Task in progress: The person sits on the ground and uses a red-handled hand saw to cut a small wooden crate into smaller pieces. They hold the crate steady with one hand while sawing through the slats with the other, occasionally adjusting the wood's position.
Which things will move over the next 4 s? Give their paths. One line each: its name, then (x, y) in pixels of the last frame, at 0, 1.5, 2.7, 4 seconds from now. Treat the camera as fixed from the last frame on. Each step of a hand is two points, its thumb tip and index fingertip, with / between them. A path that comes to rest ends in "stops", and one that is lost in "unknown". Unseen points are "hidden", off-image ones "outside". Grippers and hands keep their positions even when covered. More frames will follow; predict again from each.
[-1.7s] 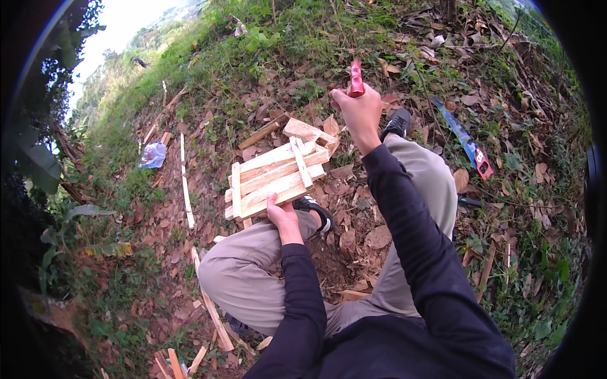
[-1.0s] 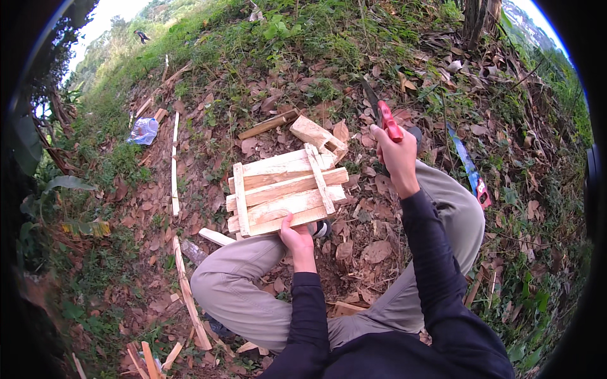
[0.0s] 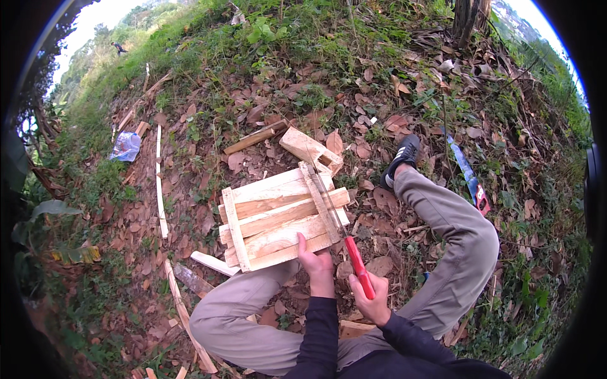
red-handled hand saw: (345, 236) (342, 220) (313, 190) (329, 191)
slatted wooden crate panel: (282, 216) (278, 220) (268, 195) (266, 193)
left hand: (298, 233)/(303, 224) (250, 183)/(249, 187) (264, 148)/(262, 158) (265, 146)/(260, 158)
right hand: (353, 278)/(356, 285) (343, 261)/(352, 273) (321, 230)/(331, 243) (347, 232)/(354, 242)

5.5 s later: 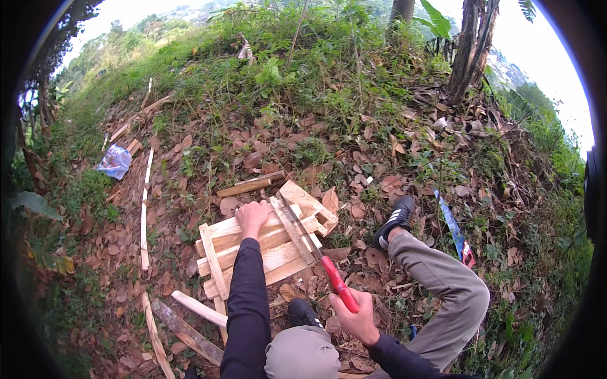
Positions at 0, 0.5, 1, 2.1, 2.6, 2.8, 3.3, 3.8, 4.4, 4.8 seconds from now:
red-handled hand saw: (322, 256) (323, 260) (320, 269) (323, 266) (322, 273) (316, 270) (314, 269) (328, 263) (319, 257) (320, 254)
right hand: (334, 297)/(341, 307) (335, 299)/(341, 309) (328, 311)/(337, 316) (327, 312)/(338, 318) (315, 314)/(326, 320) (311, 317)/(321, 320) (312, 316)/(319, 318) (338, 299)/(345, 310) (331, 294)/(338, 304) (330, 292)/(336, 301)

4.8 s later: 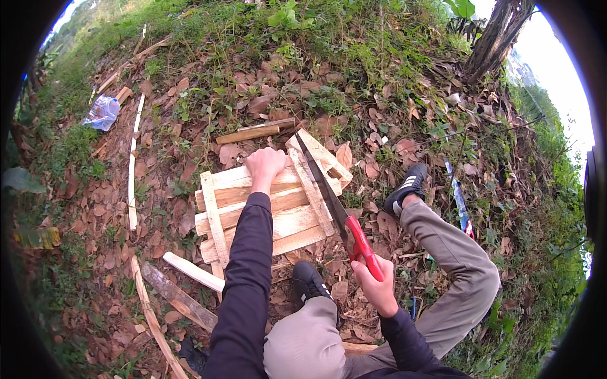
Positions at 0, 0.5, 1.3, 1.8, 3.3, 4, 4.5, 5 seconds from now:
red-handled hand saw: (345, 218) (353, 203) (362, 237) (358, 236) (352, 220) (342, 215) (354, 242) (358, 222)
slatted wooden crate panel: (266, 207) (266, 207) (262, 198) (263, 198) (260, 191) (257, 187) stops
left hand: (280, 151)/(271, 159) (280, 152)/(271, 161) (276, 146)/(267, 153) (276, 146)/(267, 152) (278, 144)/(268, 151) stops
right hand: (355, 262)/(360, 273) (370, 232)/(371, 247) (372, 288)/(372, 295) (370, 288)/(372, 296) (366, 273)/(369, 285) (355, 264)/(362, 275) (364, 290)/(368, 299) (366, 276)/(368, 285)

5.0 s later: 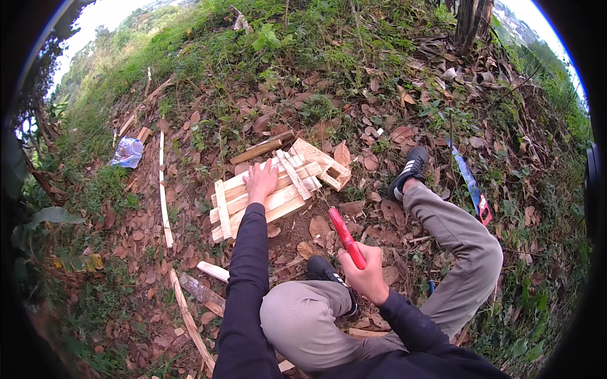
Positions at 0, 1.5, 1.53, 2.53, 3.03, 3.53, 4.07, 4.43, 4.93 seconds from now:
red-handled hand saw: (331, 209) (331, 214) (333, 218) (348, 240) (339, 225) (345, 234) (335, 218) (337, 222) (333, 209)
right hand: (345, 256)/(350, 265) (349, 254)/(354, 262) (349, 256)/(354, 264) (357, 286)/(365, 292) (350, 272)/(356, 281) (358, 279)/(362, 285) (350, 261)/(358, 271) (349, 265)/(356, 273) (349, 256)/(356, 267)

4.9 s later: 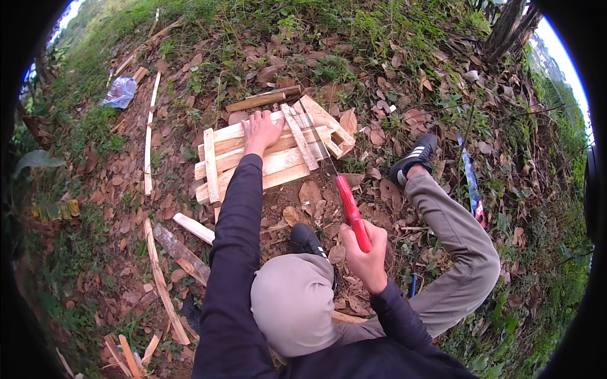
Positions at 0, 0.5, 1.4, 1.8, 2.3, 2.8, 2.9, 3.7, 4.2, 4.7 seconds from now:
red-handled hand saw: (338, 176) (347, 205) (350, 200) (352, 215) (328, 166) (347, 193) (336, 173) (334, 184) (347, 195) (330, 173)
right hand: (347, 234)/(352, 248) (356, 250)/(355, 260) (360, 256)/(360, 265) (362, 262)/(362, 273) (342, 228)/(346, 238) (355, 238)/(358, 251) (347, 225)/(352, 238) (349, 240)/(352, 250) (353, 238)/(358, 250) (344, 228)/(349, 239)

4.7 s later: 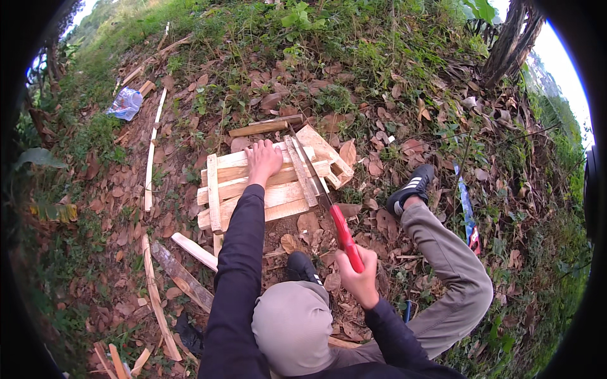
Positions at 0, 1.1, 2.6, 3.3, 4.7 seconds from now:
red-handled hand saw: (331, 204) (344, 233) (333, 214) (333, 216) (343, 235)
right hand: (342, 256)/(346, 267) (350, 273)/(350, 279) (344, 265)/(344, 273) (343, 266)/(345, 275) (348, 274)/(350, 282)

